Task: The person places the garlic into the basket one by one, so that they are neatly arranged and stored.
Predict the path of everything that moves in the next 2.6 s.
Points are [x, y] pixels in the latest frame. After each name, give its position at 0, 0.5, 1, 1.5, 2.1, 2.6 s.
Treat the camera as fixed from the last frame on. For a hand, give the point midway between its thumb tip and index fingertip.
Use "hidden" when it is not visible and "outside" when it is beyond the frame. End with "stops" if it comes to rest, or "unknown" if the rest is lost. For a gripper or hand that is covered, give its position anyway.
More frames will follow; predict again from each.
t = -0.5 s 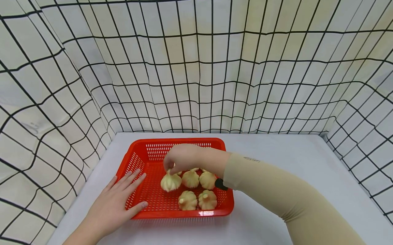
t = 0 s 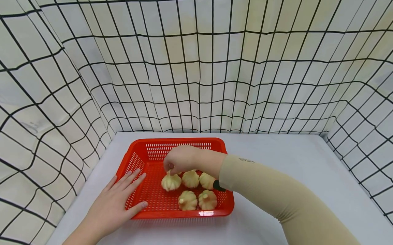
right hand: [163, 174] [165, 171] [167, 170] [165, 167] [170, 156] [188, 148]

